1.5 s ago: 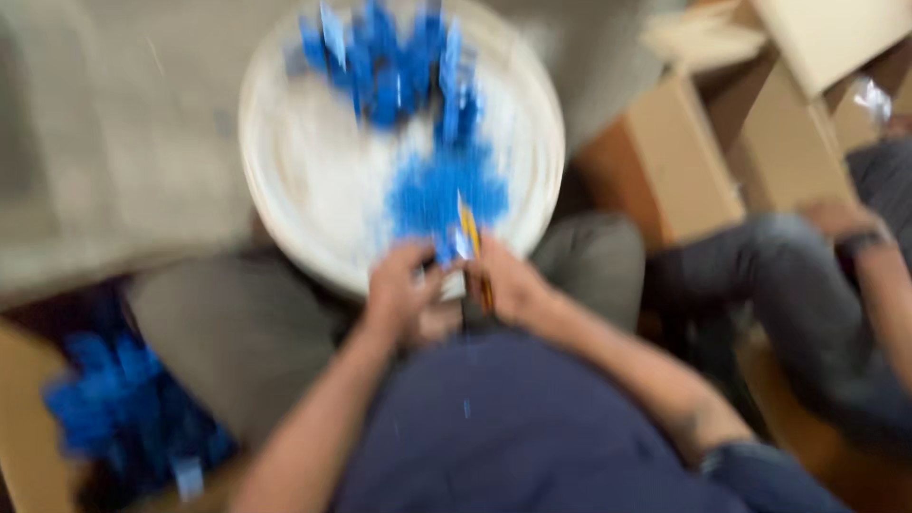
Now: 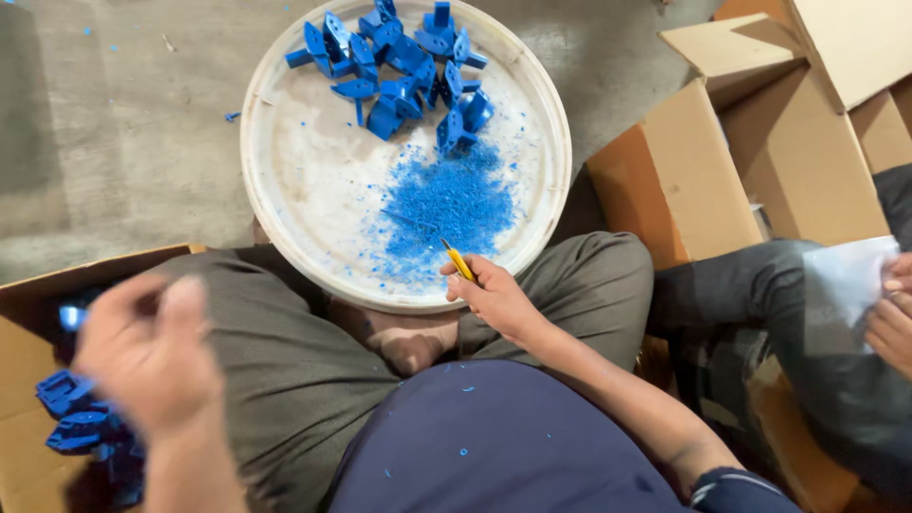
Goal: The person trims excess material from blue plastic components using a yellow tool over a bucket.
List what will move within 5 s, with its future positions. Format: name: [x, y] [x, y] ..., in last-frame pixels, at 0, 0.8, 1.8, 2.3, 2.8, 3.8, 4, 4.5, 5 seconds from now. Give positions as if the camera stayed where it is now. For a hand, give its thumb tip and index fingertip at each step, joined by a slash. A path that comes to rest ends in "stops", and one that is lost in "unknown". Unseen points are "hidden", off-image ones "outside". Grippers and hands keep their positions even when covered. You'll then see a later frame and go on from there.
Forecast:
yellow utility knife: [459, 262] [390, 123] [457, 199] [432, 226] [423, 223] [429, 234] [429, 239] [431, 255] [440, 214]
blue plastic component: hidden [394, 114] [376, 199] [397, 231] [403, 240] [411, 243] [410, 241] [408, 236] [409, 232]
left hand: [195, 287]/[174, 288] [355, 179]/[344, 181] [409, 212]/[393, 176] [389, 192]/[397, 200] [388, 193]/[390, 194] [395, 201]/[392, 204] [396, 202]/[392, 204] [393, 198]/[390, 203] [391, 189]/[400, 215]
right hand: [458, 284]/[449, 276] [382, 143]/[395, 127] [458, 214]/[447, 194] [442, 233]/[423, 217] [394, 276]/[418, 220] [400, 279]/[432, 239] [398, 274]/[435, 248] [402, 266]/[439, 259] [408, 240]/[431, 218]

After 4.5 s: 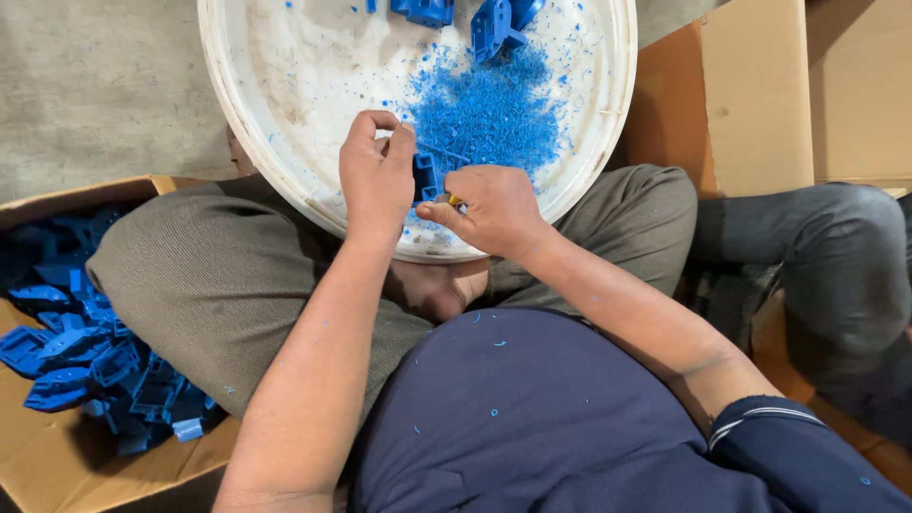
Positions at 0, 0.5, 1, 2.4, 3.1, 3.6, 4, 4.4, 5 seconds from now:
yellow utility knife: [455, 201] [471, 151] [465, 155] [459, 170] [463, 161] [459, 180] [469, 153] [465, 163] [464, 168]
blue plastic component: [426, 175] [430, 172] [431, 169] [429, 172] [433, 161] [434, 159] [430, 156] [435, 147] [431, 143]
left hand: [408, 125]/[402, 131] [408, 113]/[419, 149] [405, 116]/[418, 142] [417, 119]/[421, 156] [408, 120]/[413, 154] [408, 115]/[412, 150] [418, 125]/[412, 140] [420, 150]/[414, 142] [421, 152]/[413, 142]
right hand: [420, 214]/[462, 205] [433, 184]/[457, 155] [422, 188]/[463, 162] [424, 198]/[466, 186] [427, 195]/[464, 162] [429, 193]/[466, 189] [434, 183]/[468, 169] [428, 186]/[473, 180] [428, 182]/[472, 185]

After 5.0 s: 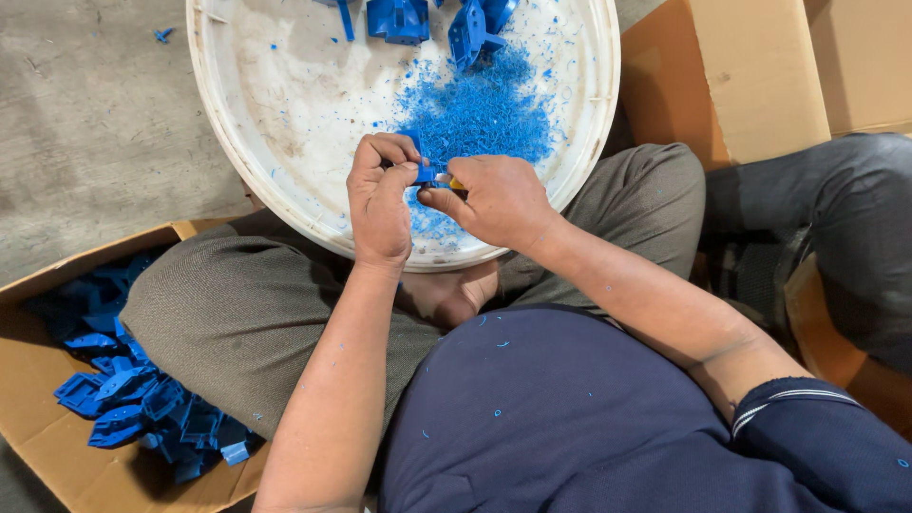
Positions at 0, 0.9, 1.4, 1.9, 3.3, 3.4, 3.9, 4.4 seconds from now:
yellow utility knife: [455, 182] [448, 173] [447, 177] [444, 183] [443, 190] [443, 191] [446, 204] [451, 182]
blue plastic component: [419, 164] [420, 184] [421, 190] [419, 190] [419, 187] [419, 187] [414, 185] [407, 177]
left hand: [411, 174]/[402, 166] [401, 143]/[407, 173] [403, 140]/[409, 174] [404, 139]/[409, 174] [403, 139]/[408, 174] [402, 139]/[408, 172] [389, 137]/[397, 173] [364, 149]/[372, 149]
right hand: [421, 201]/[465, 197] [413, 232]/[454, 179] [415, 246]/[450, 181] [408, 243]/[451, 186] [408, 237]/[455, 194] [408, 237]/[455, 197] [409, 232]/[451, 208] [419, 214]/[458, 200]

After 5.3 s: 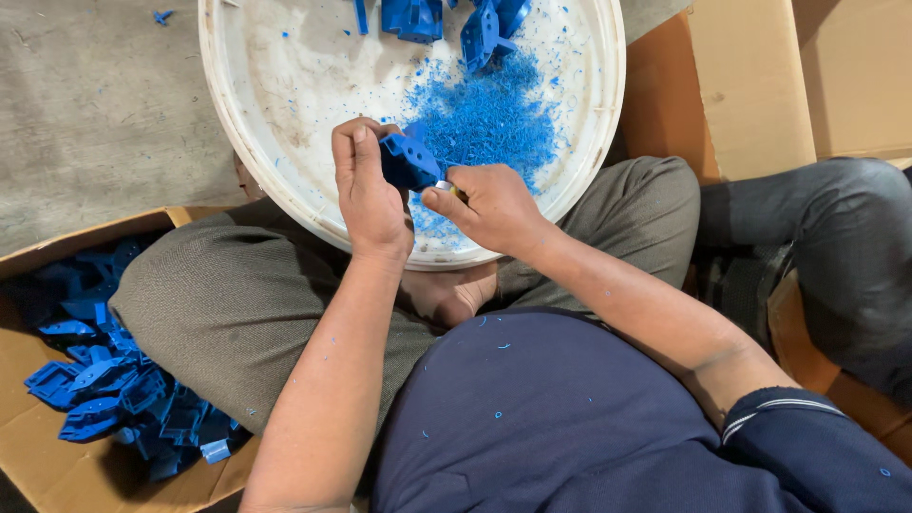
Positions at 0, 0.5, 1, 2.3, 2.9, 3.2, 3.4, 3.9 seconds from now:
yellow utility knife: [449, 187] [455, 170] [454, 174] [480, 184] [461, 191] [469, 179] [468, 177] [447, 187]
blue plastic component: [409, 161] [416, 171] [418, 174] [433, 188] [431, 183] [433, 174] [435, 186] [424, 201]
left hand: [359, 129]/[376, 129] [400, 125]/[399, 151] [407, 125]/[402, 152] [442, 145]/[420, 166] [430, 139]/[421, 152] [416, 133]/[418, 127] [418, 149]/[421, 135] [425, 149]/[415, 142]
right hand: [421, 198]/[458, 201] [420, 208]/[456, 174] [421, 207]/[462, 181] [424, 231]/[464, 197] [423, 229]/[459, 194] [440, 194]/[455, 176] [439, 194]/[453, 178] [415, 248]/[453, 192]

